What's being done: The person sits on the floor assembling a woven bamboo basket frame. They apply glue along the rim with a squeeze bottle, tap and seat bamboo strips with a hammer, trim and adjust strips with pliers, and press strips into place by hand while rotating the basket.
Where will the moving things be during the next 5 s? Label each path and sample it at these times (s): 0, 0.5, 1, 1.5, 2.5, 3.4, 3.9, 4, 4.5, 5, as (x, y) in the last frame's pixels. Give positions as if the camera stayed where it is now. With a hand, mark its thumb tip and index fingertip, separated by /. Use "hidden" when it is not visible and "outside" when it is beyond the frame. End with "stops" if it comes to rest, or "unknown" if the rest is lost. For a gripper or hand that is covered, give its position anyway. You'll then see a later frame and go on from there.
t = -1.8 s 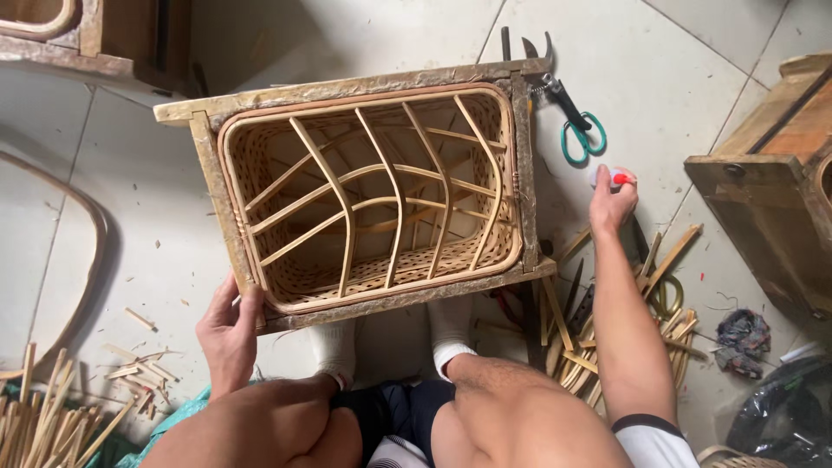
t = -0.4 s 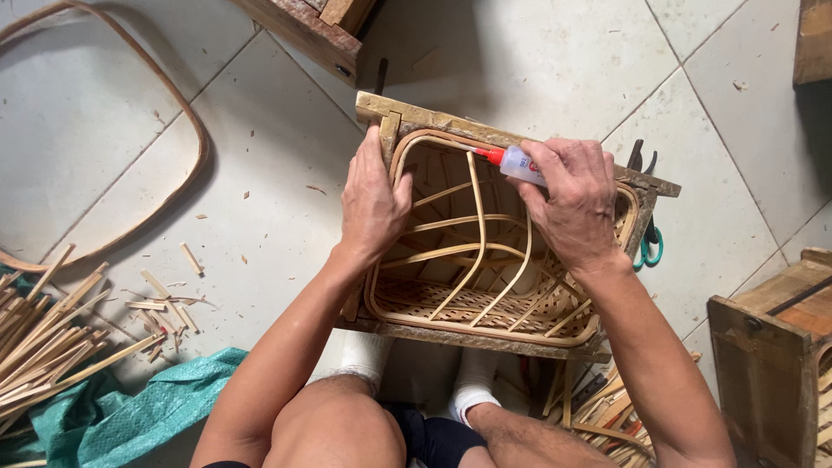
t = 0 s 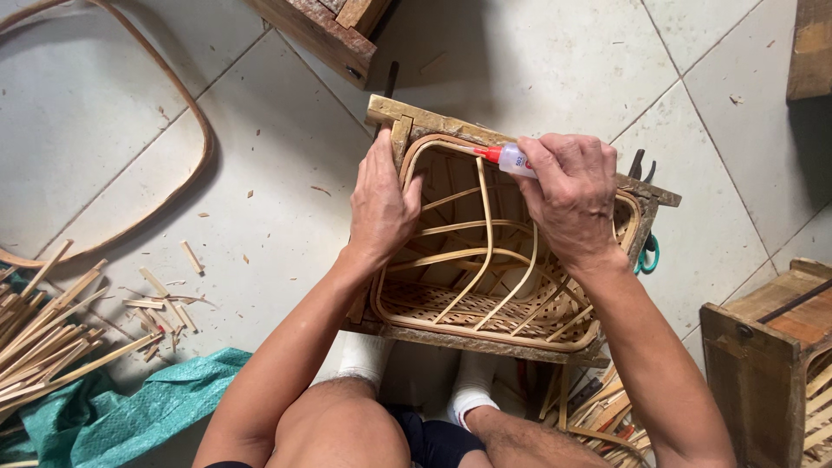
woven bamboo basket in wooden mold: (504, 243) (504, 243) (497, 241) (492, 241) (491, 248) (483, 248) (474, 242) stops
glue squeeze bottle with red nozzle: (515, 160) (518, 159) (548, 172) (583, 183) (645, 207) (675, 221) (622, 293) (622, 289) (623, 279) (612, 306)
left hand: (417, 178)/(384, 125) (417, 178)/(386, 124) (414, 179)/(381, 126) (409, 178)/(375, 122) (405, 176)/(385, 125) (400, 176)/(385, 125) (391, 174)/(379, 124) stops
right hand: (510, 167)/(522, 140) (517, 158)/(527, 142) (540, 175)/(558, 155) (582, 186)/(597, 169) (636, 210)/(655, 193) (671, 224)/(689, 215) (619, 298)/(613, 293) (622, 292)/(613, 291) (625, 281)/(616, 288) (615, 305)/(605, 310)

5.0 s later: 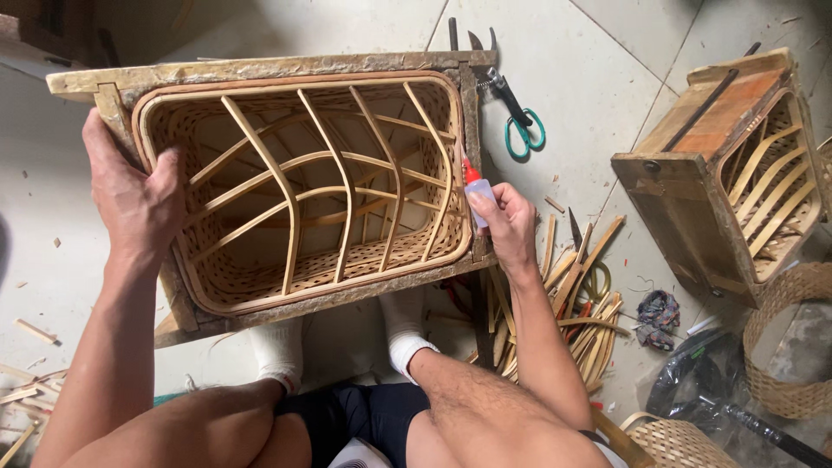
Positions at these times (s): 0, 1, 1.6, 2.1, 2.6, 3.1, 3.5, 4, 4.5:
woven bamboo basket in wooden mold: (312, 190) (310, 185) (310, 183) (315, 169) (312, 163) (317, 156) (324, 154) (327, 150) (330, 144)
glue squeeze bottle with red nozzle: (478, 196) (486, 244) (486, 260) (492, 300) (484, 272) (478, 267) (442, 271) (418, 273) (393, 275)
left hand: (167, 158)/(116, 109) (162, 158)/(115, 106) (161, 156)/(113, 108) (162, 122)/(114, 74) (160, 224)/(90, 183) (182, 275)/(123, 234) (183, 270)/(116, 244) (184, 271)/(116, 241) (197, 279)/(118, 236)
right hand: (476, 194)/(478, 204) (482, 247)/(484, 253) (482, 262)/(484, 268) (484, 309)/(487, 291) (487, 280)/(490, 254) (489, 275)/(483, 251) (453, 280)/(446, 254) (433, 285)/(421, 256) (408, 290)/(394, 256)

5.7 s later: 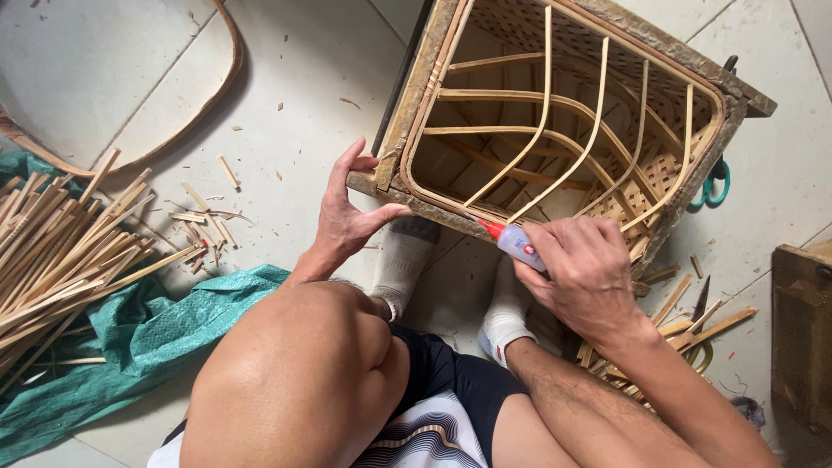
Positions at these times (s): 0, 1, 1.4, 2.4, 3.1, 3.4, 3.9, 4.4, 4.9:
glue squeeze bottle with red nozzle: (516, 242) (488, 219) (477, 97) (461, 52) (461, 39) (480, 1) outside outside outside
left hand: (409, 216)/(360, 139) (412, 213)/(365, 138) (397, 170)/(384, 148) (396, 166)/(388, 146) stops
right hand: (520, 259)/(531, 228) (493, 233)/(500, 199) (497, 77)/(476, 54) (480, 19)/(458, 10) (477, 11)/outside outside outside outside outside

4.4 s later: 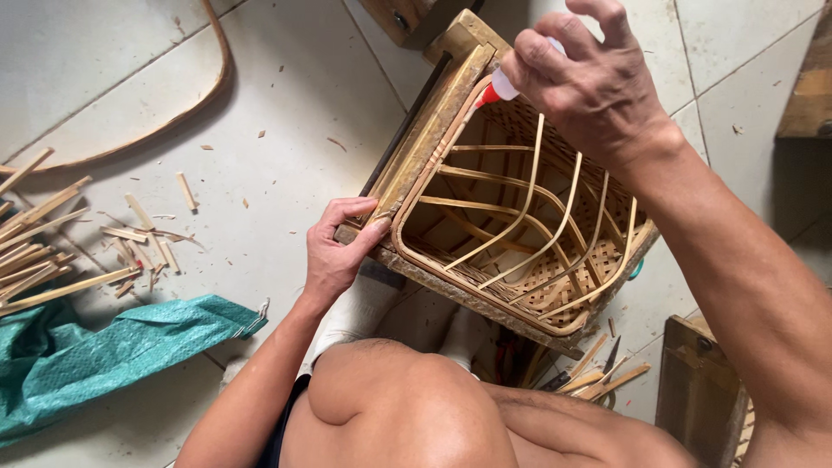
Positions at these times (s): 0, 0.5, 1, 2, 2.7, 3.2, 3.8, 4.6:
woven bamboo basket in wooden mold: (523, 204) (524, 204) (518, 208) (515, 212) (509, 216) (504, 216) (500, 216) (490, 213)
glue squeeze bottle with red nozzle: (506, 82) (532, 53) (592, 124) (596, 157) (618, 183) (647, 214) (671, 244) (616, 313)
left hand: (380, 225)/(376, 205) (380, 227)/(375, 206) (378, 229)/(374, 205) (378, 232)/(374, 206) (371, 233)/(371, 206) (367, 237)/(368, 204) (359, 237)/(359, 201) (351, 224)/(352, 200)
right hand: (514, 56)/(512, 60) (552, 21)/(545, 28) (583, 144)/(606, 115) (592, 176)/(613, 143) (613, 199)/(634, 174) (642, 223)/(668, 204) (669, 252)/(690, 241) (621, 316)/(607, 305)

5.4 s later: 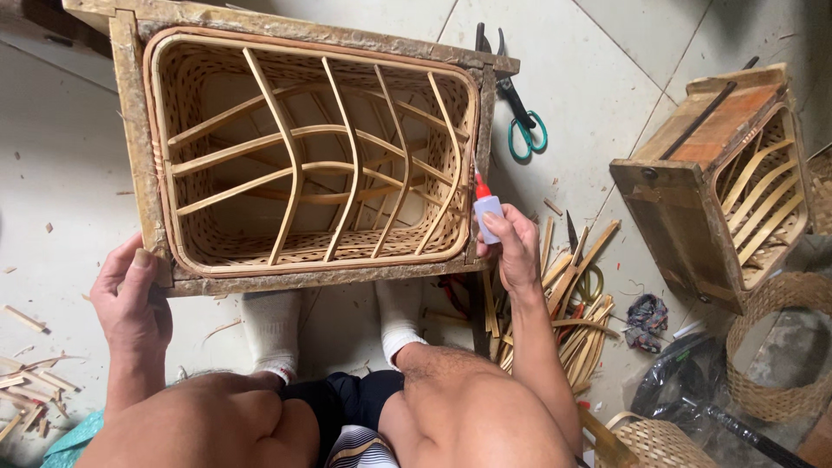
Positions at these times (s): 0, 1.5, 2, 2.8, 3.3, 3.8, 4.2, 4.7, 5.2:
woven bamboo basket in wooden mold: (316, 156) (325, 157) (326, 160) (329, 162) (331, 165) (329, 156) (332, 154) (327, 152) (318, 142)
glue squeeze bottle with red nozzle: (487, 214) (500, 299) (492, 275) (461, 277) (441, 278) (413, 277) (405, 279) (379, 276) (343, 272)
left hand: (144, 256)/(148, 235) (156, 261)/(147, 242) (179, 273)/(151, 248) (182, 269)/(119, 235) (184, 267)/(138, 233) (186, 263)/(154, 234) (186, 263)/(156, 233) (191, 260)/(160, 232) (196, 269)/(156, 226)
right hand: (490, 215)/(480, 218) (486, 310)/(500, 284) (500, 285)/(500, 259) (472, 289)/(468, 262) (451, 293)/(446, 263) (424, 292)/(417, 262) (414, 294)/(407, 263) (389, 291)/(380, 262) (357, 287)/(347, 257)

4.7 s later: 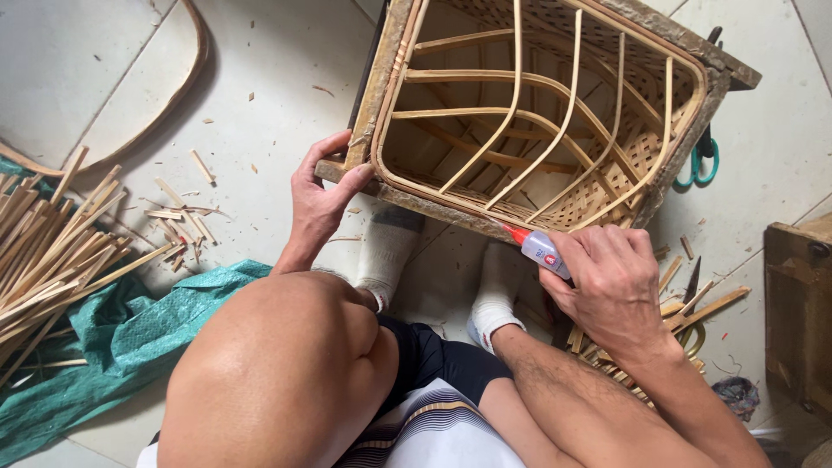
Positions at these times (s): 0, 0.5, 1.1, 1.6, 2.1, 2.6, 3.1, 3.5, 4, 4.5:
woven bamboo basket in wooden mold: (533, 112) (533, 99) (532, 95) stops
glue squeeze bottle with red nozzle: (542, 250) (511, 232) (475, 217) (456, 209) (444, 92) (406, 55) (423, 20) outside outside outside
left hand: (368, 170)/(350, 135) (372, 180)/(349, 129) (373, 179)/(353, 126) (370, 179)/(357, 128) (367, 154)/(363, 120) (367, 152)/(362, 121) (365, 153)/(361, 123) (365, 153)/(361, 122) (366, 154)/(360, 120) (359, 155)/(358, 122)
right hand: (543, 268)/(554, 236) (516, 252)/(526, 219) (483, 238)/(491, 211) (465, 225)/(475, 205) (466, 76)/(441, 55) (417, 18)/(394, 10) outside outside outside outside

